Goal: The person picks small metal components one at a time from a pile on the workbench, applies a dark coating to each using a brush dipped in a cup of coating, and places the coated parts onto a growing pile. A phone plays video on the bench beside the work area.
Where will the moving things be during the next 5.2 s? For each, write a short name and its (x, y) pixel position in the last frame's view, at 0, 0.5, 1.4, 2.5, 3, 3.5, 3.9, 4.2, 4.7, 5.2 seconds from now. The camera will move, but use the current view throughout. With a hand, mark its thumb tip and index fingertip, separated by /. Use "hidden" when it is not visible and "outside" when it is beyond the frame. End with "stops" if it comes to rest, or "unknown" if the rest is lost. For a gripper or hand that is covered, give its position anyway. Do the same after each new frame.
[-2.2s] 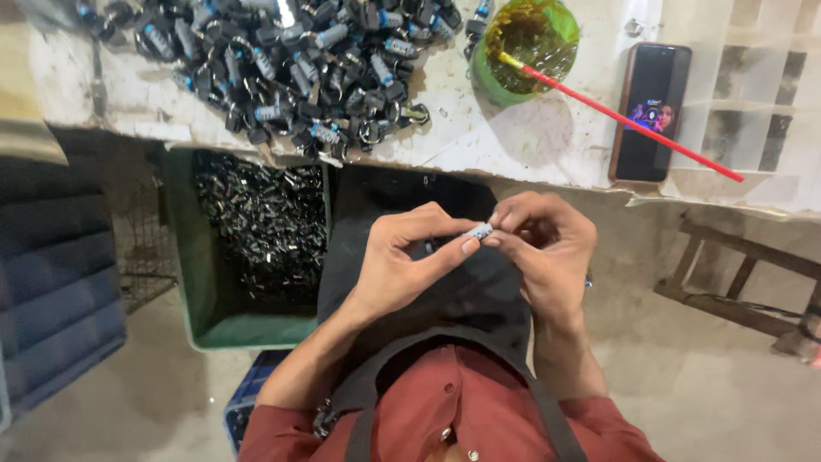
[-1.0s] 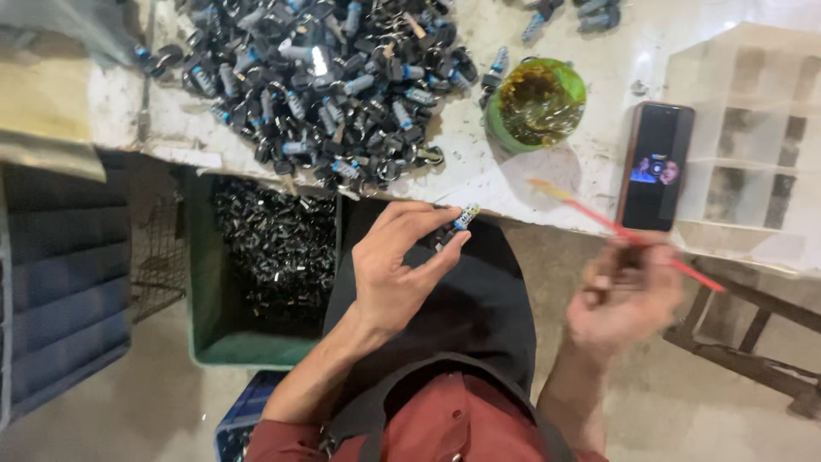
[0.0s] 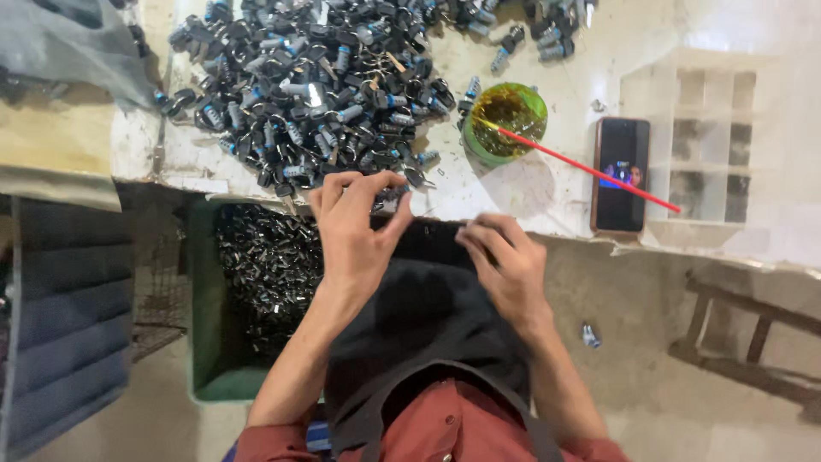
red-handled brush: (580, 166) (580, 166) (580, 166) (580, 166) (582, 171) (564, 242) (558, 248) (592, 178) (585, 168) (585, 168)
grey lock cylinder with keys: hidden hidden hidden (480, 263) (431, 250) (445, 236) (442, 238) (291, 237) hidden hidden
left hand: (402, 202)/(393, 182) (391, 245)/(399, 233) (363, 233)/(371, 212) (470, 278)/(472, 252) (422, 248)/(431, 230) (445, 255)/(437, 223) (444, 256)/(436, 224) (315, 245)/(302, 213) (327, 179)/(343, 153) (353, 164)/(370, 131)
right hand: (460, 241)/(466, 230) (508, 248)/(508, 249) (479, 257)/(480, 248) (491, 269)/(500, 262) (579, 182)/(581, 165) (606, 252)/(581, 248) (612, 247)/(583, 248) (601, 184)/(594, 171) (471, 213)/(482, 185) (469, 231)/(481, 205)

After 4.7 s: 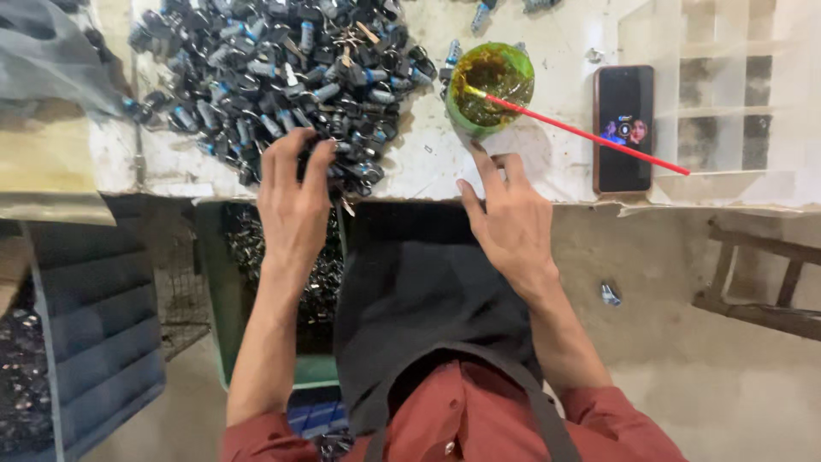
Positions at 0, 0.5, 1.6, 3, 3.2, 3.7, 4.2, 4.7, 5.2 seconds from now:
red-handled brush: (577, 131) (577, 131) (577, 131) (554, 199) (642, 162) (592, 119) stops
grey lock cylinder with keys: hidden hidden (433, 200) (430, 206) (402, 215) hidden hidden hidden hidden
left hand: (314, 168)/(326, 140) (339, 149)/(351, 113) (429, 214)/(425, 189) (436, 222)/(420, 198) (397, 228)/(380, 210) (367, 152)/(347, 139) (373, 157)/(363, 137) (446, 244)/(437, 225) (445, 249)/(439, 226)
right hand: (466, 188)/(475, 157) (466, 206)/(476, 178) (487, 176)/(490, 170) (608, 200)/(585, 204) (659, 162)/(637, 163) (450, 210)/(468, 163) (453, 228)/(450, 217) (472, 225)/(473, 220) (495, 204)/(503, 200)

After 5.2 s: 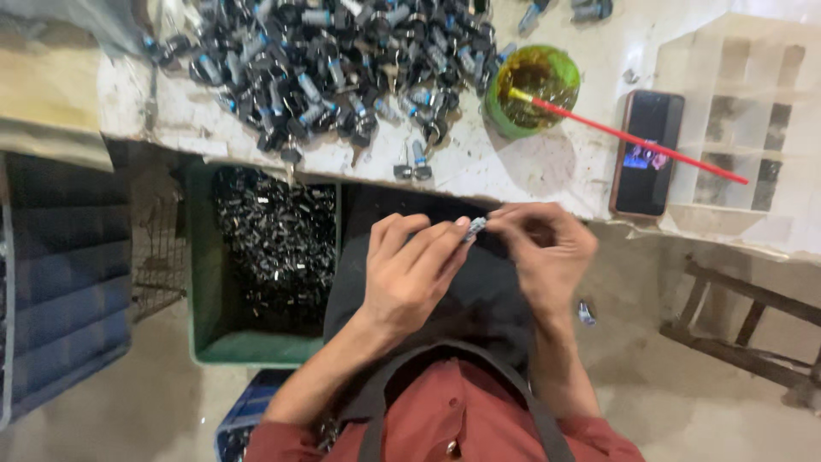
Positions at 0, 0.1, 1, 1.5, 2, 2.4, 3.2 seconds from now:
red-handled brush: (629, 137) (629, 137) (642, 168) (629, 130) (629, 130) (629, 130) (635, 136)
grey lock cylinder with keys: (475, 228) (465, 221) (353, 205) hidden hidden hidden hidden
grey lock cylinder with keys: (419, 158) (419, 158) (419, 158) (423, 164) (403, 208) (465, 219) (456, 205)
left hand: (458, 245)/(459, 221) (456, 238)/(454, 214) (370, 220)/(354, 198) (410, 179)/(404, 159) (386, 209)/(401, 200) (453, 236)/(450, 206) (440, 231)/(438, 202)
right hand: (511, 208)/(520, 205) (551, 187)/(559, 182) (629, 180)/(617, 161) (455, 210)/(479, 155) (457, 211)/(481, 146) (490, 237)/(491, 227) (635, 149)/(631, 140)

